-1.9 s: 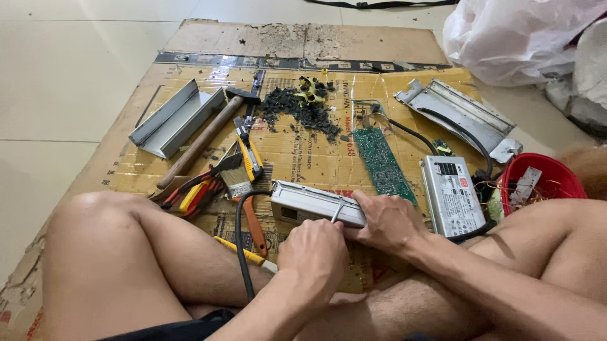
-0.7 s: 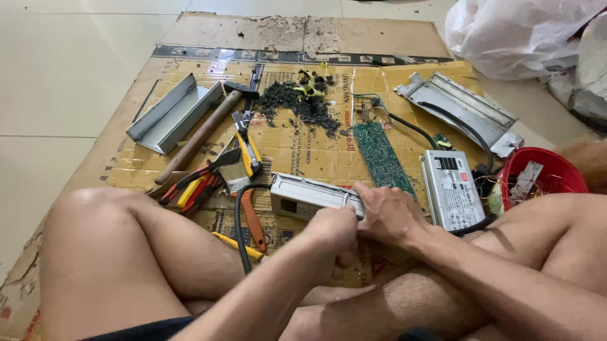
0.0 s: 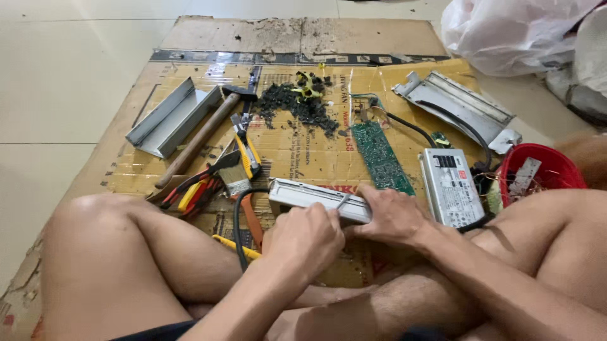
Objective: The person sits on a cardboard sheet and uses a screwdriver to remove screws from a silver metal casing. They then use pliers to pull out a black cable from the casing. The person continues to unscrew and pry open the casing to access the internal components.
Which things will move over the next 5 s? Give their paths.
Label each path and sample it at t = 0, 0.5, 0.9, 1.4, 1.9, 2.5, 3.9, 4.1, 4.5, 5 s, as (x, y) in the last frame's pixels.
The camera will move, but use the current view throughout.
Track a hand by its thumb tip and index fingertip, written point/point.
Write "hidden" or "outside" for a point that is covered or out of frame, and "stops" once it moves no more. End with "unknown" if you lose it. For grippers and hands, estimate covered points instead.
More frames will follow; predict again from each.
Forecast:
silver metal casing with black cables: (327, 204) (335, 208) (334, 206) (335, 206) (333, 204) (333, 204) (315, 209) (314, 207) stops
small amber-handled screwdriver: (329, 217) (306, 206) (314, 213) (343, 213) (347, 220) (341, 219) (314, 230) (314, 230) (313, 231) (315, 226)
left hand: (333, 211)/(316, 229) (319, 199)/(301, 214) (338, 213)/(319, 231) (350, 215)/(342, 221) (357, 215)/(347, 225) (345, 207)/(352, 244) (320, 238)/(312, 243) (318, 240)/(319, 225) (318, 234)/(307, 253) (321, 220)/(313, 243)
right hand: (350, 231)/(361, 207) (371, 240)/(383, 215) (371, 238)/(383, 215) (375, 236)/(384, 215) (368, 240)/(380, 216) (366, 232)/(375, 206) (337, 201)/(348, 214) (342, 201)/(353, 211) (339, 224)/(352, 209) (337, 223)/(358, 214)

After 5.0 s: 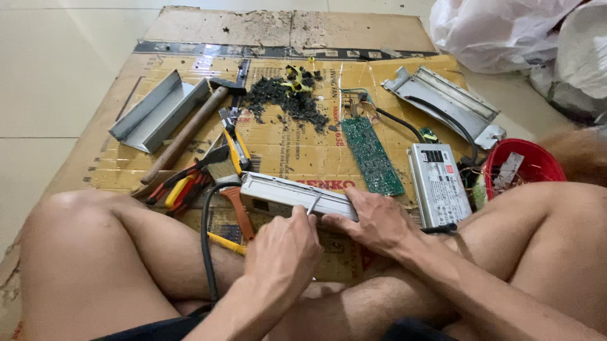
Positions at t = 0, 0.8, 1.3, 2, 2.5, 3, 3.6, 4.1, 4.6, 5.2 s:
silver metal casing with black cables: (303, 198) (303, 191) (304, 194) (303, 194) (302, 196) (300, 187) (299, 185) (318, 184) (321, 200) (323, 203)
small amber-handled screwdriver: (304, 221) (314, 212) (309, 215) (302, 214) (310, 215) (302, 206) (269, 181) (260, 171) (280, 161) (306, 140)
left hand: (310, 214)/(302, 237) (317, 207)/(321, 240) (315, 208)/(307, 241) (309, 207)/(297, 231) (313, 208)/(314, 239) (306, 201)/(308, 220) (283, 179)/(278, 198) (276, 169)/(269, 197) (286, 160)/(286, 173) (313, 143)/(306, 150)
right hand: (326, 217)/(347, 208) (327, 211)/(347, 202) (330, 226)/(349, 204) (330, 225)/(344, 195) (342, 224)/(348, 200) (342, 218)/(353, 199) (300, 201)/(295, 182) (322, 187)/(302, 184) (320, 159)/(350, 135) (312, 173)/(342, 157)

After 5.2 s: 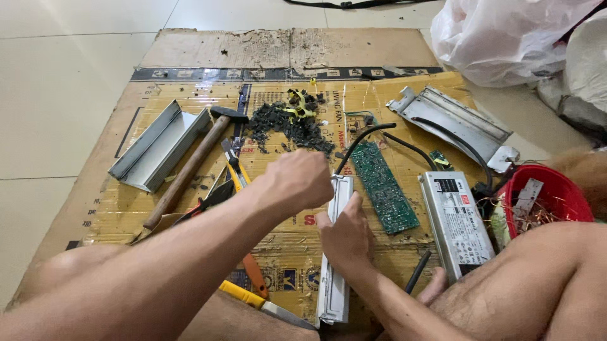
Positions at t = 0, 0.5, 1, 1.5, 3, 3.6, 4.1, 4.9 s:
small amber-handled screwdriver: (318, 182) (328, 177) (327, 203) (323, 201) (322, 199) (324, 183) (312, 191) (263, 251)
left hand: (325, 187)/(317, 191) (325, 178)/(327, 190) (341, 198)/(333, 203) (331, 205)/(325, 206) (323, 181)/(331, 206) (327, 174)/(322, 183) (323, 179)/(319, 200) (252, 234)/(246, 228)
right hand: (326, 218)/(355, 197) (325, 217)/(347, 203) (328, 221)/(348, 203) (322, 219)/(353, 191) (321, 206)/(353, 188) (322, 216)/(354, 191) (324, 211)/(353, 190) (315, 203)/(335, 177)

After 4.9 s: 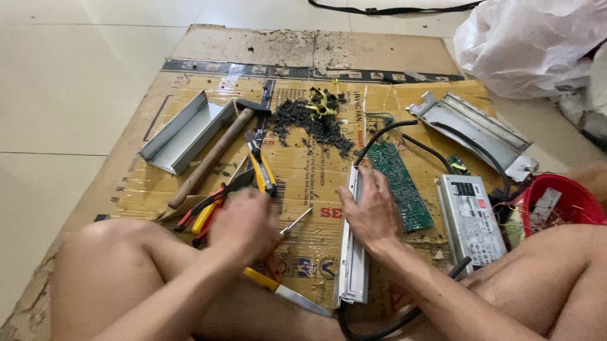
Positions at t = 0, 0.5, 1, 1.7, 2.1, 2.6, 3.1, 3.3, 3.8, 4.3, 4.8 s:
small amber-handled screwdriver: (283, 234) (328, 255) stops
red and black pliers: (220, 194) (221, 188) (298, 151) (322, 156) (324, 153) (317, 155) (322, 161) (310, 171) (254, 202) (285, 208) (310, 162)
left hand: (276, 215)/(269, 210) (221, 213)/(218, 171) (288, 171)/(293, 146) (310, 164)/(311, 153) (311, 153)/(315, 148) (322, 158)/(303, 162) (327, 172)/(315, 168) (317, 179)/(299, 182) (265, 222)/(254, 210) (280, 223)/(279, 214) (298, 177)/(301, 165)
right hand: (340, 189)/(359, 167) (336, 213)/(364, 205) (343, 210)/(367, 202) (347, 210)/(377, 195) (348, 207)/(379, 194) (345, 208)/(377, 194) (348, 208)/(377, 195) (344, 205)/(375, 196) (364, 171)/(361, 167) (358, 167)/(358, 168) (345, 179)/(370, 173)

